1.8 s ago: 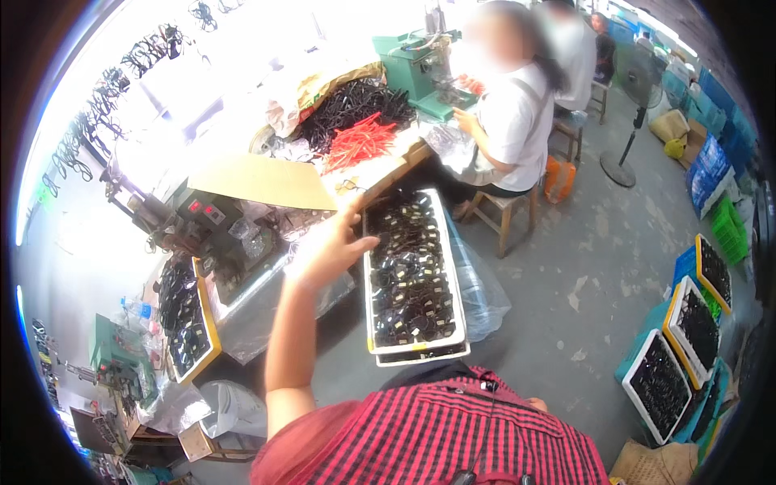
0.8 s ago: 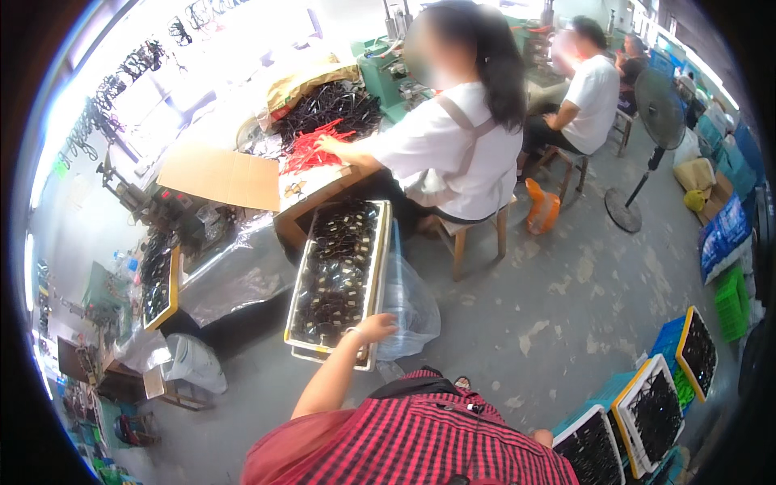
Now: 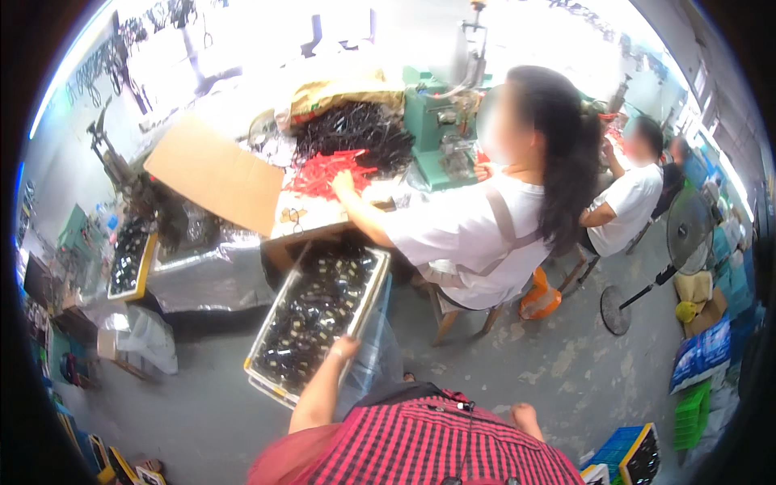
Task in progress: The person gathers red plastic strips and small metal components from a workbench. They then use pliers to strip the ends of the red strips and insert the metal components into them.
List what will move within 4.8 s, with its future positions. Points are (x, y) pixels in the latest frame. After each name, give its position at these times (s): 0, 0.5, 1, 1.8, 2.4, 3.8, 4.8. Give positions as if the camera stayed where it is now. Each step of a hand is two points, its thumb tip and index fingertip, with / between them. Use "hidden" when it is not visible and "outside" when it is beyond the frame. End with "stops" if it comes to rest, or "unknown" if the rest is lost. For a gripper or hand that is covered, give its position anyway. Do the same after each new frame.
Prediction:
bundle of red plastic strips: (323, 173) (323, 173) (323, 173) (305, 178) (311, 174) (307, 173) (300, 139)
left hand: (359, 341)/(355, 346) (312, 364)/(321, 361) (310, 288)/(323, 292) (306, 187)/(314, 199) (312, 180)/(320, 186) (288, 189)/(299, 192) (283, 152)/(294, 156)
right hand: (511, 411)/(510, 412) (366, 284)/(361, 276) (330, 191)/(334, 183) (320, 175)/(322, 168) (316, 195)/(318, 185) (298, 184)/(305, 181) (293, 154)/(302, 147)

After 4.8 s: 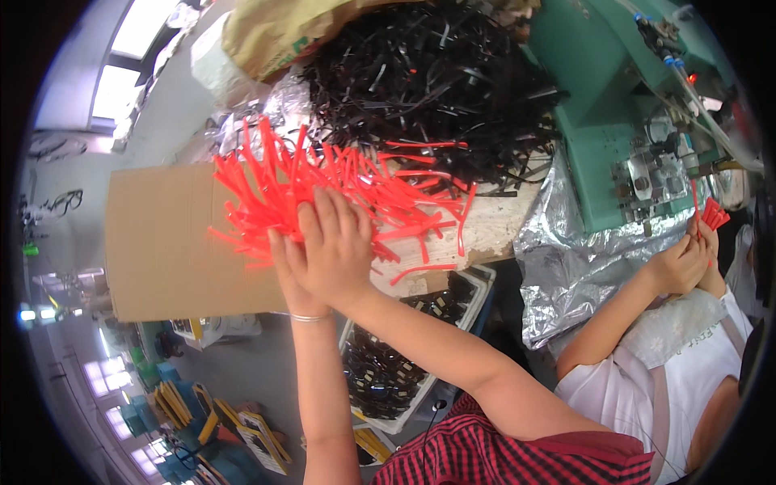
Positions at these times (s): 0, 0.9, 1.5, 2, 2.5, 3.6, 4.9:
bundle of red plastic strips: (291, 198) outside outside outside (179, 461) (140, 404) (117, 341)
left hand: (271, 233)/(305, 207) outside/(275, 479) outside outside/(217, 482) (183, 461)/(180, 451) (144, 406)/(143, 399) (119, 341)/(120, 338)
right hand: (292, 239)/(307, 205) outside outside outside (186, 459)/(179, 452) (145, 405)/(140, 399) (120, 341)/(119, 337)

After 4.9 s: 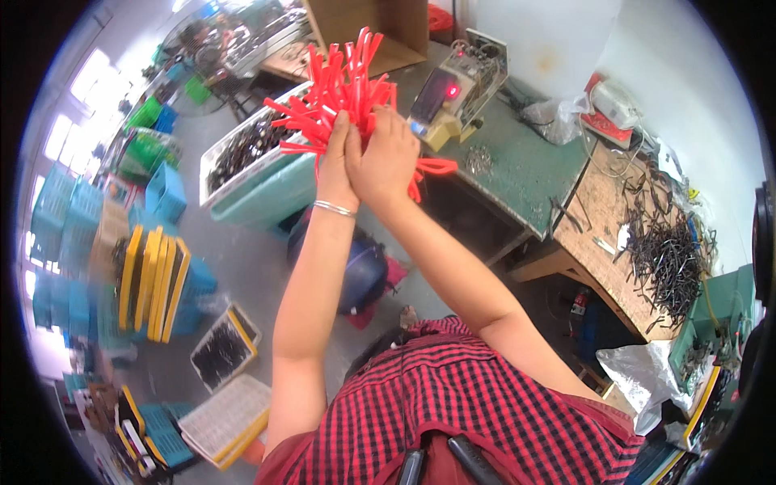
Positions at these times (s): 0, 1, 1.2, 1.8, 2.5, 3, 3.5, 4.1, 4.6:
bundle of red plastic strips: (348, 105) (392, 67) (397, 77) (410, 59) hidden hidden hidden hidden hidden
left hand: (342, 118)/(356, 117) (387, 67)/(403, 77) (393, 67)/(404, 85) (403, 107)/(405, 106) (476, 168)/(465, 151) (487, 159)/(482, 146) (496, 146)/(498, 143) (497, 156)/(503, 157) (519, 135)/(523, 128)
right hand: (353, 130)/(377, 110) (393, 74)/(405, 78) (396, 64)/(405, 68) (537, 174)/(539, 175) (526, 199)/(529, 197) (522, 184)/(525, 182) (510, 150)/(517, 140) (531, 161)/(534, 155) (535, 143)/(536, 134)

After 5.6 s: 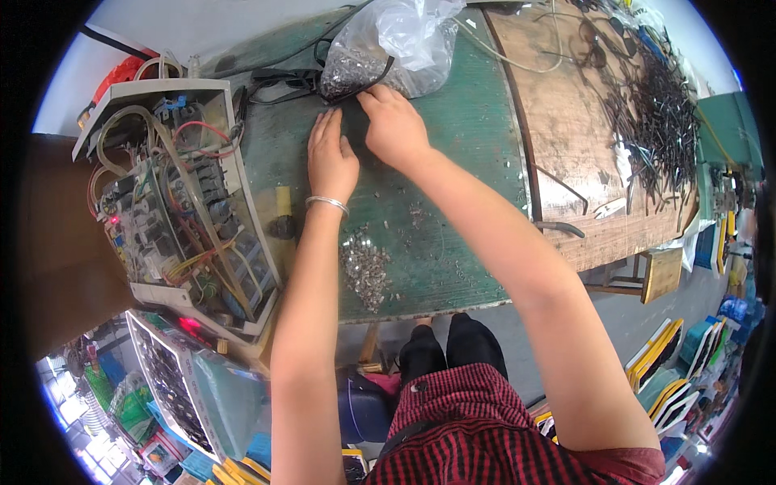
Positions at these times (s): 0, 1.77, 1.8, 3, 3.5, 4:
left hand: (340, 139)/(337, 109) (391, 301)/(429, 306) (393, 296)/(431, 302) (382, 289)/(410, 289) (385, 290)/(408, 292) (388, 291)/(407, 295)
right hand: (372, 120)/(363, 97) (357, 212)/(347, 189) (349, 220)/(338, 194) (389, 332)/(378, 304) (403, 349)/(391, 321) (397, 351)/(388, 322)

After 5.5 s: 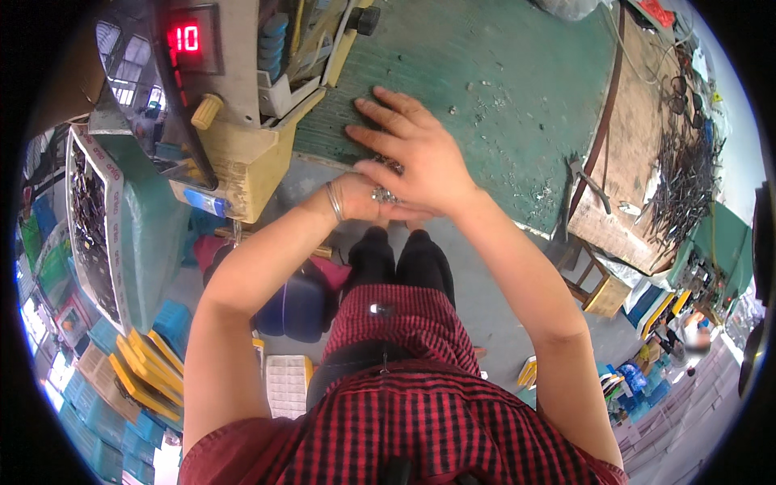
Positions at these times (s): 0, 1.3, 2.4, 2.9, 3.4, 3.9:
pile of small metal components: (386, 182) (372, 201) (382, 193) (398, 196) stops
left hand: (394, 161)/(426, 180) (387, 164)/(409, 172) (376, 163)/(402, 167) (389, 156)/(423, 179) (392, 160)/(422, 170) (388, 161)/(417, 169)
right hand: (371, 164)/(360, 130) (380, 223)/(374, 184) (393, 212)/(391, 172) (454, 115)/(466, 82) (444, 148)/(449, 112) (421, 166)/(425, 132)

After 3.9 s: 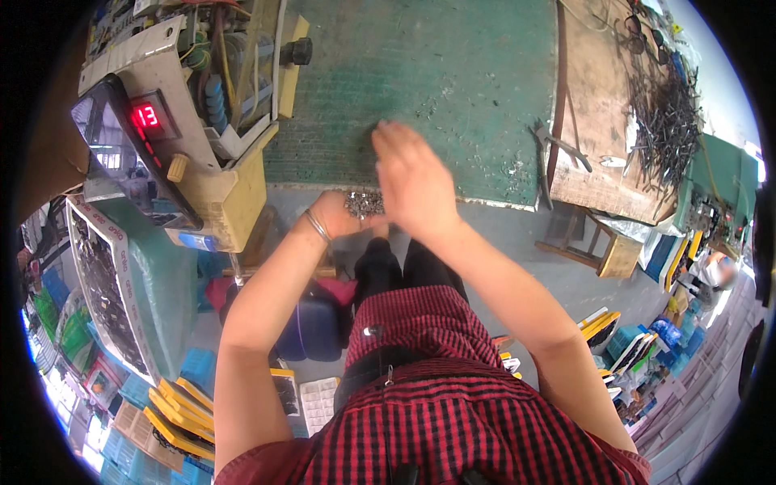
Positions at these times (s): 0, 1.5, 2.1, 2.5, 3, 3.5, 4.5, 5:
pile of small metal components: (364, 204) (358, 212) (341, 232) (502, 4) outside outside hidden hidden
left hand: (361, 173)/(390, 174) (360, 191)/(376, 190) (334, 199)/(374, 179) outside outside outside outside outside
right hand: (386, 170)/(381, 138) (372, 234)/(374, 224) (511, 166)/(507, 159) outside outside outside (463, 337)/(459, 334) (500, 313)/(498, 307)

